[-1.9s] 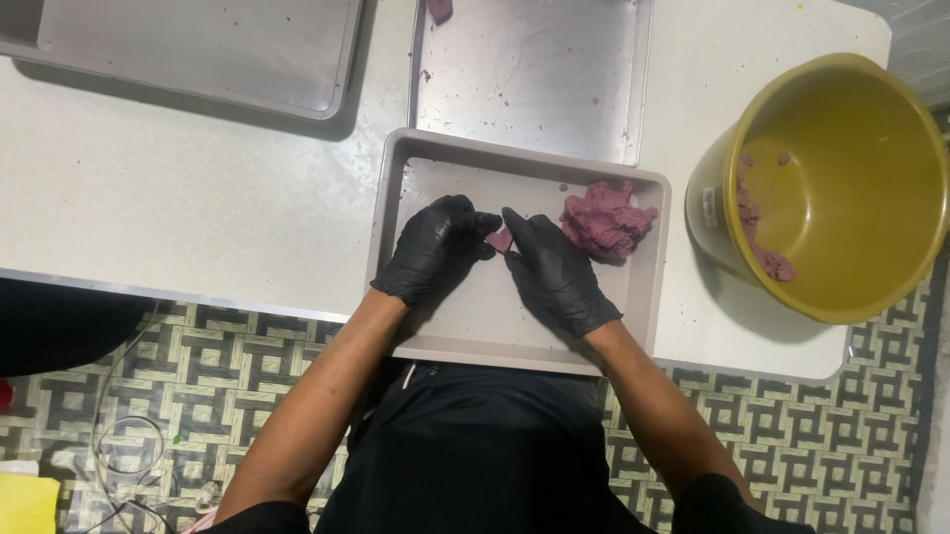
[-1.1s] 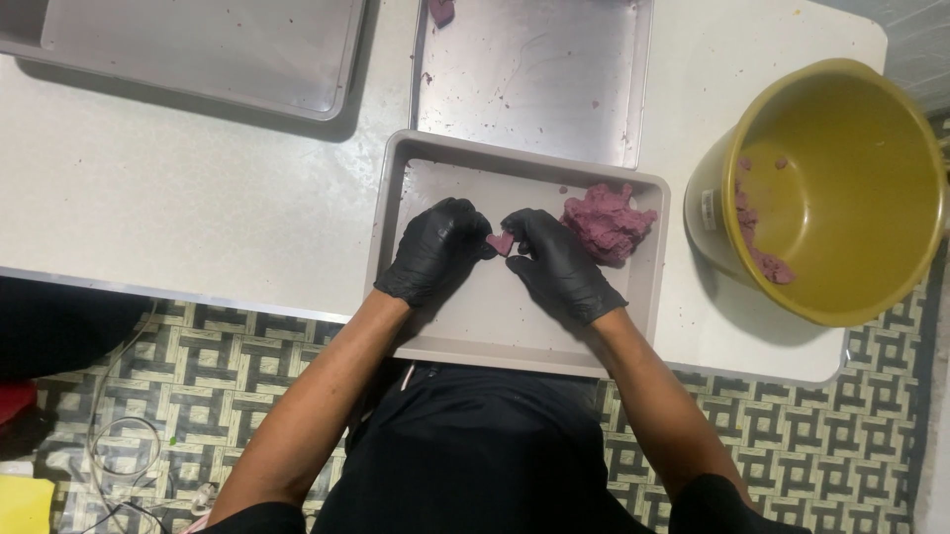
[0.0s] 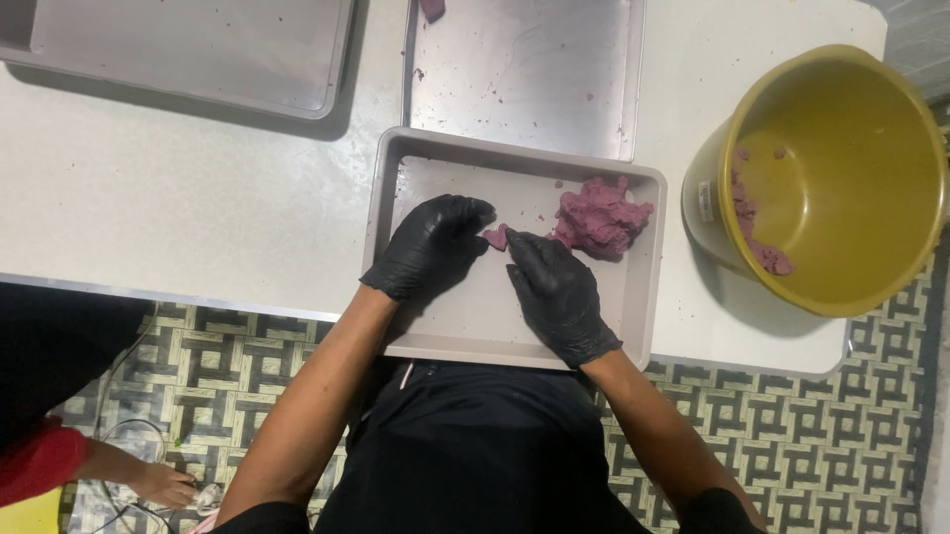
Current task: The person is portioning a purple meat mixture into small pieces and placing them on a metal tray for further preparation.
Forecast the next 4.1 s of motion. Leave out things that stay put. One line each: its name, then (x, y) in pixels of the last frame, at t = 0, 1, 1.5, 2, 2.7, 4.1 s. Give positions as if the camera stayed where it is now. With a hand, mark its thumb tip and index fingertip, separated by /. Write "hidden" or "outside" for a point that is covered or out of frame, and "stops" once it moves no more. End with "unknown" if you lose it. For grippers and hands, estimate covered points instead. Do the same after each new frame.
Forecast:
left hand: (487, 248)/(493, 219) (481, 241)/(493, 203) stops
right hand: (504, 260)/(505, 235) (498, 258)/(498, 227) (491, 256)/(486, 229) (516, 253)/(503, 217) (502, 244)/(516, 201) (516, 213)/(521, 173)

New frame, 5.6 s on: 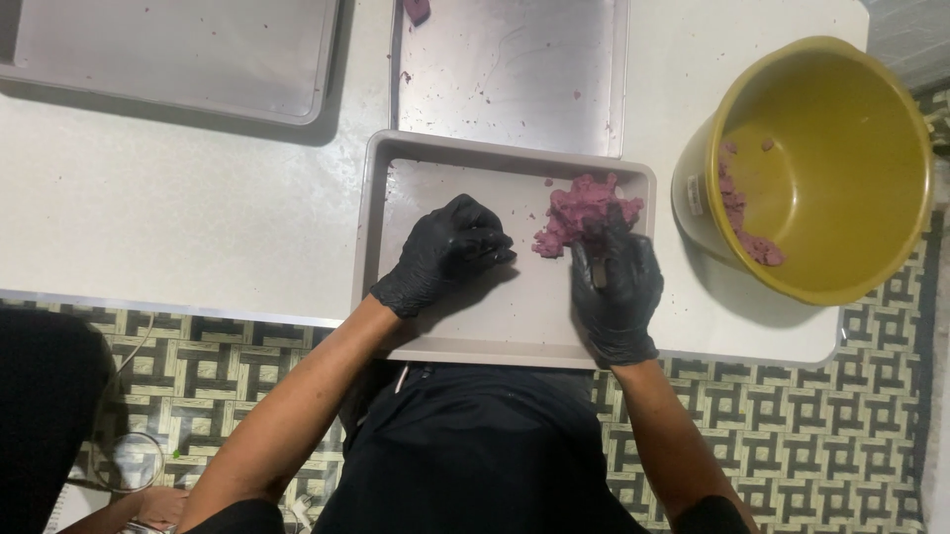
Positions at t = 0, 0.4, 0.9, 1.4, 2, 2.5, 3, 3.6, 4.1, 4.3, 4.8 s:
left hand: (509, 260)/(504, 251) (578, 248)/(583, 210) (538, 232)/(558, 199) (492, 267)/(475, 246) (496, 254)/(481, 256) (494, 252)/(475, 256) (495, 253)/(479, 254) (491, 254)/(475, 256) (495, 250)/(479, 257) stops
right hand: (578, 238)/(594, 229) (602, 233)/(612, 201) (628, 225)/(628, 201) (515, 260)/(510, 228) (502, 241)/(487, 226) (502, 236)/(488, 228) (501, 235)/(490, 223) (501, 230)/(491, 219) (495, 230)/(489, 221) (498, 229)/(495, 217) (500, 232)/(489, 223)

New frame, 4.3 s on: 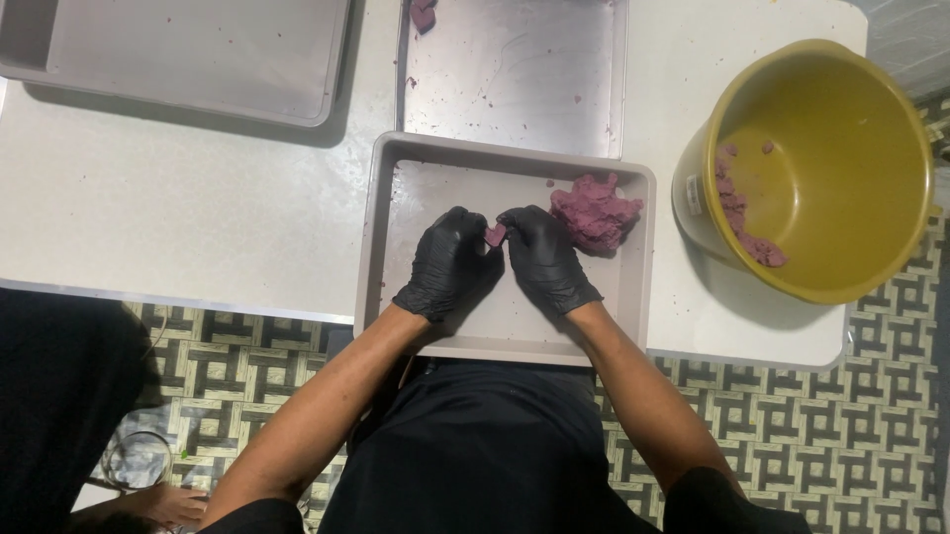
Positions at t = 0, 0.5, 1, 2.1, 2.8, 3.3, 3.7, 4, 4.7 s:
heart-shaped metal cutter: (493, 236) (493, 234) (468, 195) (459, 191) (458, 189) (460, 185) (439, 174) (438, 179) (436, 183)
heart-shaped purple meat piece: (494, 234) (495, 234) (492, 233) (491, 235) (487, 238) (486, 234) (495, 165) (446, 44) (421, 25)
left hand: (496, 248)/(482, 255) (496, 242)/(486, 252) (484, 213)/(463, 193) (463, 206)/(450, 190) (463, 205)/(449, 189) (472, 201)/(455, 181) (445, 189)/(430, 164) (445, 199)/(436, 172) (443, 204)/(433, 174)
right hand: (500, 228)/(498, 217) (502, 230)/(492, 221) (487, 249)/(504, 218) (485, 249)/(499, 228) (476, 249)/(489, 226) (481, 237)/(484, 210) (481, 175)/(499, 122) (429, 50)/(446, 25) (409, 35)/(424, 14)

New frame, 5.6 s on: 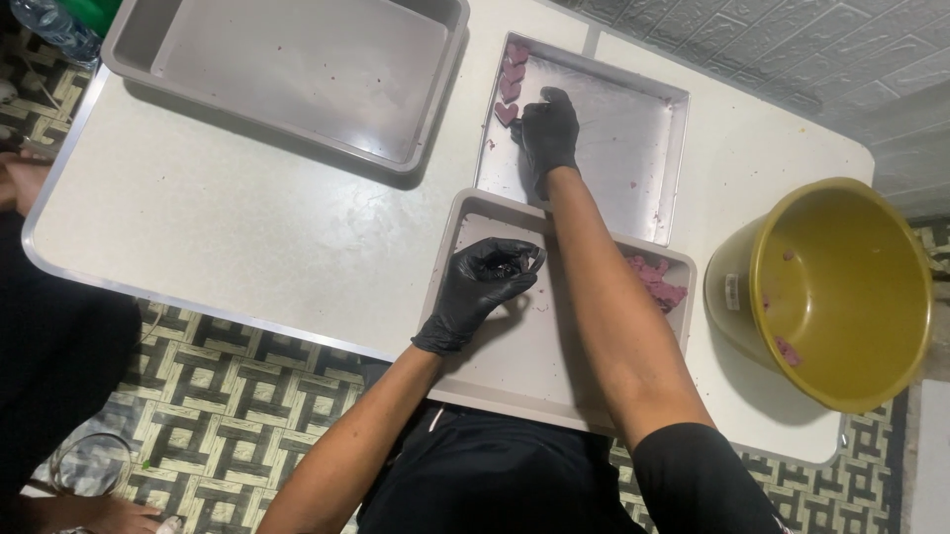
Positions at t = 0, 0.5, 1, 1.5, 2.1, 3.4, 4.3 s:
heart-shaped metal cutter: (533, 260) (534, 258) (546, 265) (554, 301) (542, 294) (531, 280) (539, 291)
small purple meat portion: hidden hidden hidden hidden hidden (557, 300) (582, 311)
left hand: (534, 281)/(528, 251) (536, 278)/(531, 249) (549, 284)/(542, 253) (547, 315)/(549, 280) (544, 311)/(532, 279) (538, 288)/(519, 258) (537, 303)/(534, 271)
right hand: (537, 116)/(538, 90) (519, 123)/(532, 102) (640, 178)/(637, 161) (622, 348)/(619, 329) (590, 304)/(591, 289) (555, 312)/(552, 304) (586, 318)/(579, 303)

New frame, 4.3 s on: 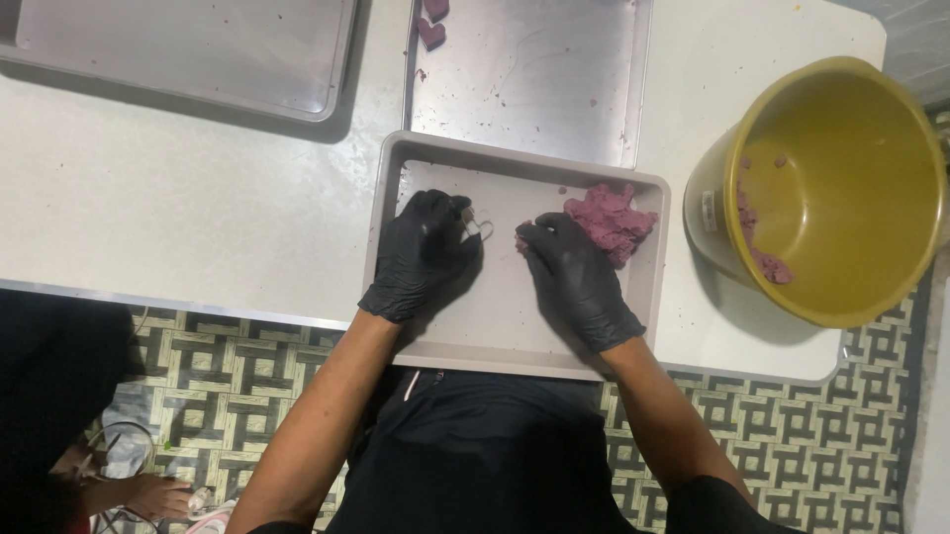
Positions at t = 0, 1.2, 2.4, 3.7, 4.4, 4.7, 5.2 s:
heart-shaped metal cutter: (478, 227) (511, 254) stops
left hand: (478, 240)/(470, 206) (502, 272)/(499, 263) (504, 267)/(500, 265) (511, 272)/(507, 254) (507, 279)/(507, 245) (514, 281)/(508, 258) (516, 271)/(508, 258)
right hand: (527, 249)/(519, 234) (513, 258)/(514, 245) (514, 260)/(504, 247) (513, 250)/(509, 236) (519, 267)/(524, 252) (524, 271)/(525, 246) (521, 271)/(513, 260)

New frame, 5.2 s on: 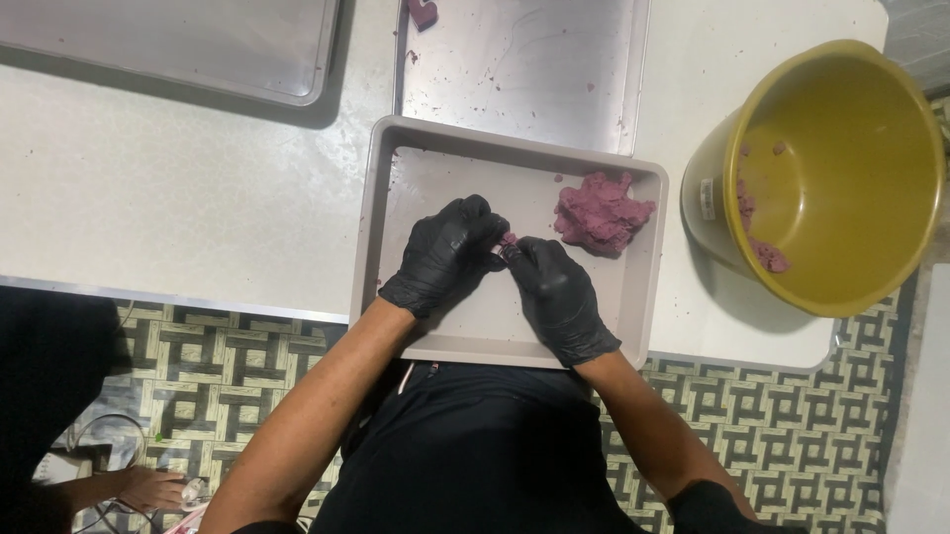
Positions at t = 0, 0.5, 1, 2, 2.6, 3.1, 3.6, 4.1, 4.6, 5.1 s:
left hand: (510, 260)/(502, 247) (500, 264)/(501, 244) (510, 268)/(504, 224) (507, 248)/(511, 239) (503, 261)/(505, 228) (504, 258)/(505, 228) (499, 259)/(503, 239) (503, 260)/(506, 234) stops
right hand: (515, 260)/(507, 248) (542, 259)/(540, 248) (528, 241)/(524, 226) (529, 247)/(517, 223) (507, 227)/(513, 214) (536, 268)/(506, 230) (509, 237)/(505, 231) (509, 228)/(504, 224) (528, 274)/(520, 251) (526, 269)/(516, 249)

